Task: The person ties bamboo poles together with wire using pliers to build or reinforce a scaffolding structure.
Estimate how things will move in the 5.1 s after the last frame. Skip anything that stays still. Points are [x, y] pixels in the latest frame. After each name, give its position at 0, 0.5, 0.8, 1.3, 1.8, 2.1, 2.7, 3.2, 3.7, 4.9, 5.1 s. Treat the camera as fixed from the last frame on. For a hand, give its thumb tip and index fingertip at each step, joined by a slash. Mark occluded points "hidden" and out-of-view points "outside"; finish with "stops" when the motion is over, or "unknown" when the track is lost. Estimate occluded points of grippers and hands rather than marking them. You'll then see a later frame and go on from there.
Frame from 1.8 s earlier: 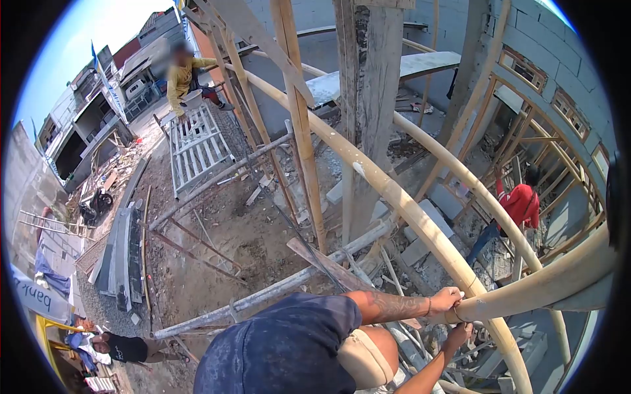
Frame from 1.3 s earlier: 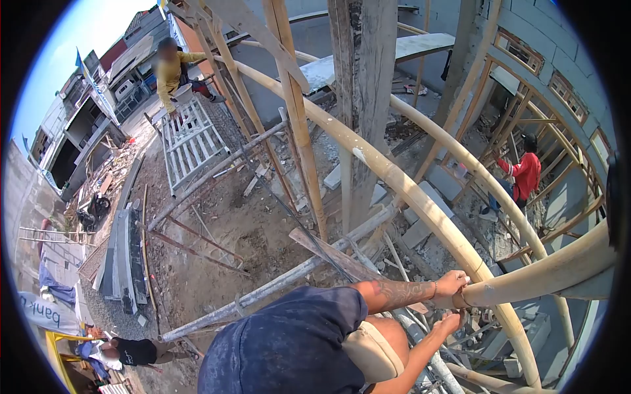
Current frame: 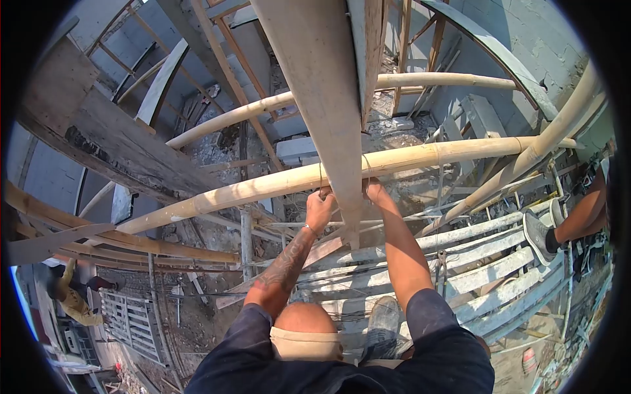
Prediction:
loop of dark tie wire: [345, 192] [346, 207] [348, 205] [344, 205] [348, 206] [349, 205] [343, 206] [343, 207] [340, 208] [345, 204] [344, 204]
left hand: [333, 193]/[334, 192] [332, 195]/[329, 196] [312, 177]/[317, 187] [315, 176]/[321, 181] [342, 114]/[346, 122] [350, 111]/[354, 118] [325, 190]/[328, 198] [334, 201]/[340, 209] [334, 211]/[333, 210] [347, 213]/[340, 213] [351, 221]/[342, 215]
right hand: [357, 182]/[356, 187] [352, 179]/[350, 185] [365, 189]/[359, 195] [364, 195]/[362, 196] [356, 201]/[362, 196] [338, 206]/[359, 194] [352, 212]/[347, 212] [345, 209]/[340, 209] [343, 209]/[342, 211] [335, 211]/[331, 211] [335, 212]/[330, 211]

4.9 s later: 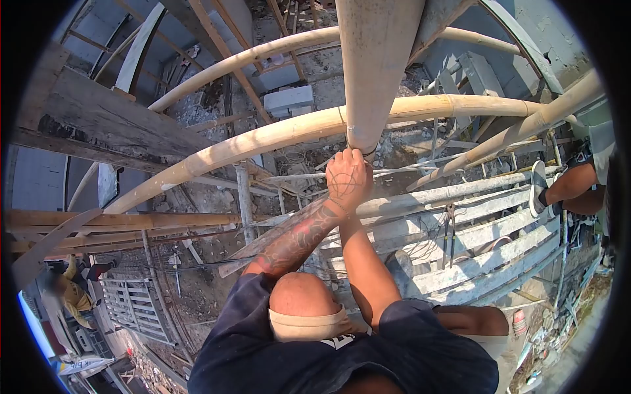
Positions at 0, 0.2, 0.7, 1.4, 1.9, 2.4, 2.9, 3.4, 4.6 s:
long metal pincer pliers: [449, 231] [449, 231] [449, 231] [449, 231] [451, 229] [468, 234] [357, 202] [355, 191] [352, 188]
left hand: [366, 163]/[359, 163] [372, 172]/[362, 166] [337, 143]/[335, 146] [359, 156]/[360, 162] [357, 153]/[362, 162] [344, 151]/[357, 160] [367, 201]/[366, 203] [370, 197]/[360, 199] [371, 196]/[357, 195]
right hand: [350, 161]/[346, 161] [352, 162]/[346, 162] [357, 155]/[355, 162] [366, 158]/[359, 161] [446, 238]/[460, 235] [477, 222]/[470, 227] [365, 216]/[358, 217] [366, 210]/[366, 216] [357, 207]/[356, 209]

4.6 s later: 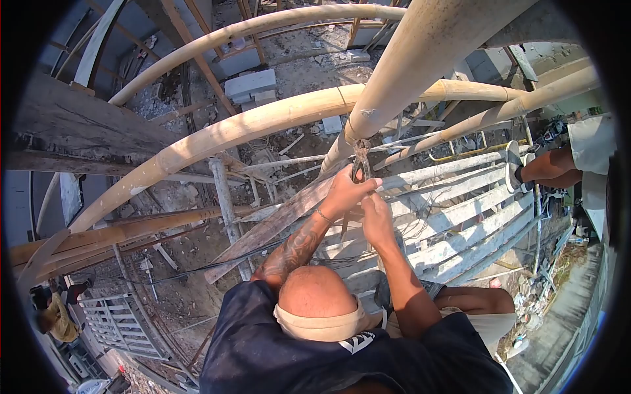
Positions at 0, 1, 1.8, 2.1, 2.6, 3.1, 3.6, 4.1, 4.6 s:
long metal pincer pliers: [360, 175] [381, 184] [373, 186] [381, 187] [385, 186] [383, 173] [382, 171] [369, 186] [367, 178]
left hand: [376, 182]/[361, 182] [387, 152]/[385, 165] [382, 151]/[383, 166] [380, 149]/[380, 168] [387, 148]/[384, 168] [387, 139]/[389, 159] [386, 141]/[386, 158] [381, 154]/[374, 173] [378, 149]/[373, 165]
right hand: [365, 195]/[360, 197] [383, 212]/[381, 215] [382, 207]/[371, 216] [379, 216]/[391, 209] [383, 215]/[387, 204] [389, 188]/[393, 178] [387, 186]/[389, 181] [365, 212]/[360, 219] [356, 195]/[363, 189]

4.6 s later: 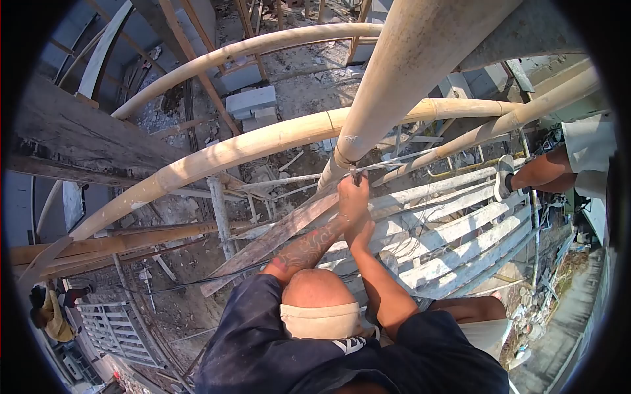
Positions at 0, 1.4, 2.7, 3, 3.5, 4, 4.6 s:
long metal pincer pliers: [356, 199] [362, 203] [352, 220] [366, 219] [370, 209] [361, 205] [386, 192]
left hand: [366, 171]/[362, 187] [369, 174]/[363, 190] [334, 118]/[318, 114] [330, 119]/[320, 106] [315, 119]/[308, 108] [358, 203]/[349, 193] [353, 170]/[343, 172]
right hand: [347, 215]/[354, 209] [360, 222]/[365, 222] [348, 238]/[347, 238] [366, 223]/[364, 223] [371, 212]/[368, 211] [365, 225]/[362, 222] [381, 213]/[379, 211]

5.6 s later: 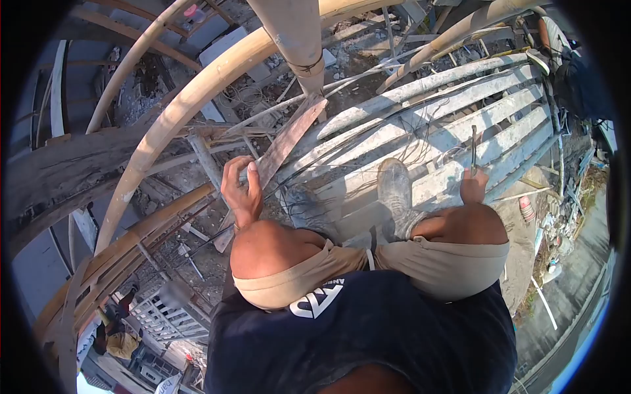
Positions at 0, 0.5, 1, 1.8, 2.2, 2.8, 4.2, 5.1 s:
long metal pincer pliers: [474, 158] [446, 161] stops
thin strand of tie wire: [419, 148] [419, 148] [463, 152] [467, 170] [463, 175] [469, 178] [468, 171] [503, 201]
left hand: [252, 165]/[250, 162] [271, 214]/[247, 207] [289, 175]/[262, 152] [304, 167]/[304, 159] [302, 171]/[308, 162] [308, 176]/[305, 172] [304, 176]/[299, 168] [301, 167]/[300, 160]
right hand: [468, 168]/[477, 164] [440, 176]/[454, 170] [418, 148]/[423, 147] [427, 148]/[425, 150] [422, 161]/[418, 157] [430, 166]/[427, 161] [429, 158]/[430, 159] [448, 172]/[447, 157]

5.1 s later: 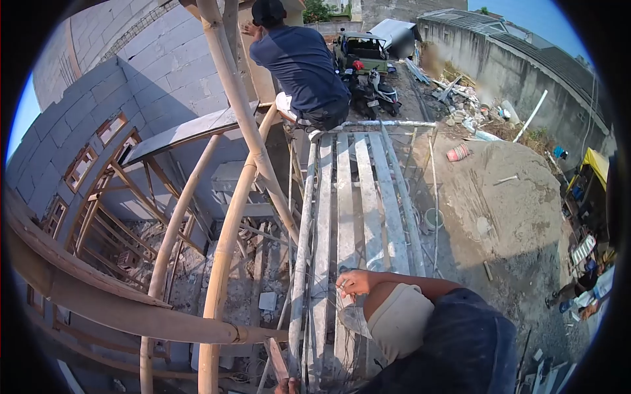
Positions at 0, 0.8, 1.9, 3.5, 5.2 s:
thin strand of tie wire: [336, 286] [331, 268] [347, 246] [362, 221] hidden
left hand: [296, 379]/[292, 376] [301, 378]/[298, 376] [308, 378]/[308, 374] [294, 372]/[292, 371] unknown
right hand: [343, 293]/[337, 286] [336, 268]/[331, 267] [349, 253]/[346, 254] [368, 220]/[361, 224] unknown

